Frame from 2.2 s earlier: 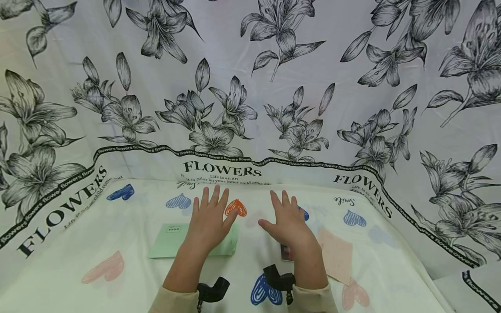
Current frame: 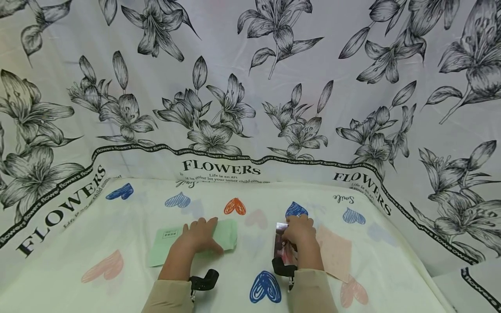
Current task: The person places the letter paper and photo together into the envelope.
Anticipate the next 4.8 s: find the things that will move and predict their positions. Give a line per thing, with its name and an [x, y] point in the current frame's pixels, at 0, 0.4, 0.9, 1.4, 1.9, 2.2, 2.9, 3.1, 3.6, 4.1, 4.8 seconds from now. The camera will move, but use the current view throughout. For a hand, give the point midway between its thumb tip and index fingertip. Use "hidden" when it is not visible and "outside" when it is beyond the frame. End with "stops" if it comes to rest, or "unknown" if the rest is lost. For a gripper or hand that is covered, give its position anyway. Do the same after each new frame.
light green envelope: [193, 241] [193, 239] [196, 236] [199, 231] [200, 227] [201, 226] stops
dark printed photo: [286, 243] [283, 239] [277, 211] [266, 205] [258, 211] [258, 214] [257, 214] [257, 213] [253, 212] [252, 211] [251, 208]
left hand: [214, 238] [214, 235] [214, 229] [217, 224] [219, 220] [220, 219] [223, 219] unknown
right hand: [280, 231] [283, 220] [291, 203] [280, 201] [273, 206] [273, 207] [271, 206] [271, 205] [267, 208] [264, 206] [262, 205]

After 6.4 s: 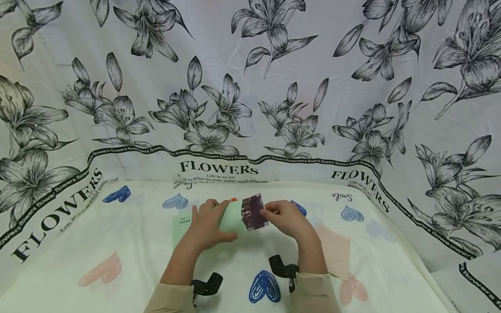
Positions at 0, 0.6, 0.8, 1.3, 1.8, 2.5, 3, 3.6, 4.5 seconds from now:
right hand: [256, 211] [257, 207] [257, 206] [257, 207] [254, 210] [251, 212] [249, 213] [246, 216] [242, 219]

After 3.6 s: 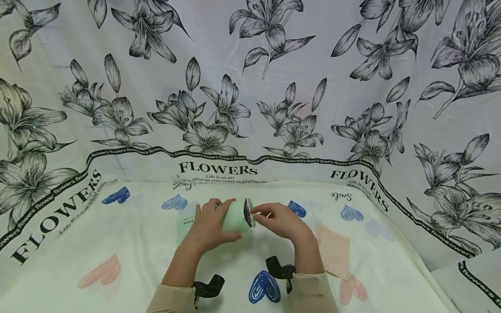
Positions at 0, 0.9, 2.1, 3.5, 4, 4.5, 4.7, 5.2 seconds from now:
pink letter paper: [332, 252] [332, 252] [332, 252] [332, 252] [337, 256] [321, 257] [311, 252] [306, 256]
right hand: [246, 217] [242, 220] [252, 211] [302, 228] [305, 229] [300, 230] [303, 220] [302, 234]

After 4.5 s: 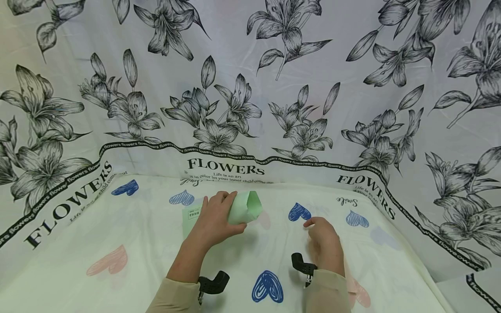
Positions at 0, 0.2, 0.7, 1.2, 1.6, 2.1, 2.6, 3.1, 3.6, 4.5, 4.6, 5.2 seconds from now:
pink letter paper: [329, 259] [320, 254] [314, 257] [309, 260] [303, 255] [296, 226] [288, 197] [282, 195] [275, 194] [275, 200] stops
right hand: [306, 232] [309, 222] [307, 236] [303, 238] [307, 228] [311, 210] [308, 190] [301, 187] [296, 186] [293, 191] [292, 191] [284, 191]

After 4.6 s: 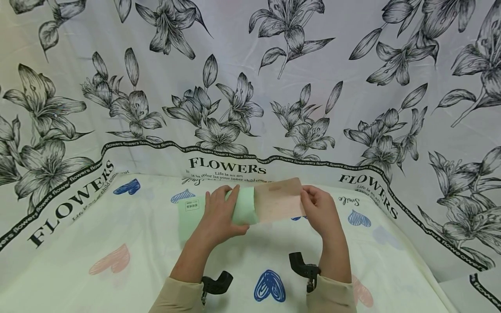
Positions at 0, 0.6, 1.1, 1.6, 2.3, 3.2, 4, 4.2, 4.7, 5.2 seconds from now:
light green envelope: [218, 213] [225, 213] [225, 215] [225, 214] [229, 216] [228, 214] [227, 214] [226, 214] [239, 215] [247, 219]
pink letter paper: [278, 200] [276, 200] [275, 204] [274, 202] [273, 205] [266, 205] hidden hidden hidden hidden
left hand: [238, 207] [243, 207] [244, 209] [243, 209] [248, 209] [246, 208] [244, 207] [242, 207] [253, 211] [263, 217]
right hand: [295, 190] [286, 191] [283, 196] [278, 195] [266, 198] [262, 198] [254, 206] [252, 207] [249, 217] [258, 228]

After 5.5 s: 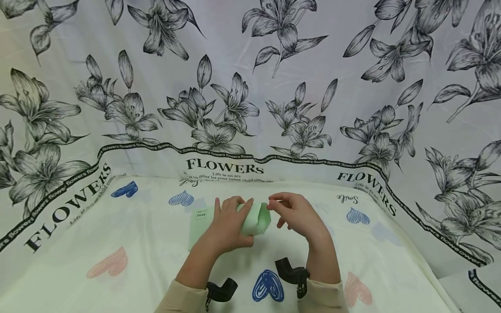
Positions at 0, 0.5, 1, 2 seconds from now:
light green envelope: [230, 225] [219, 243] [215, 238] [209, 235]
left hand: [249, 220] [242, 249] [226, 236] [201, 218]

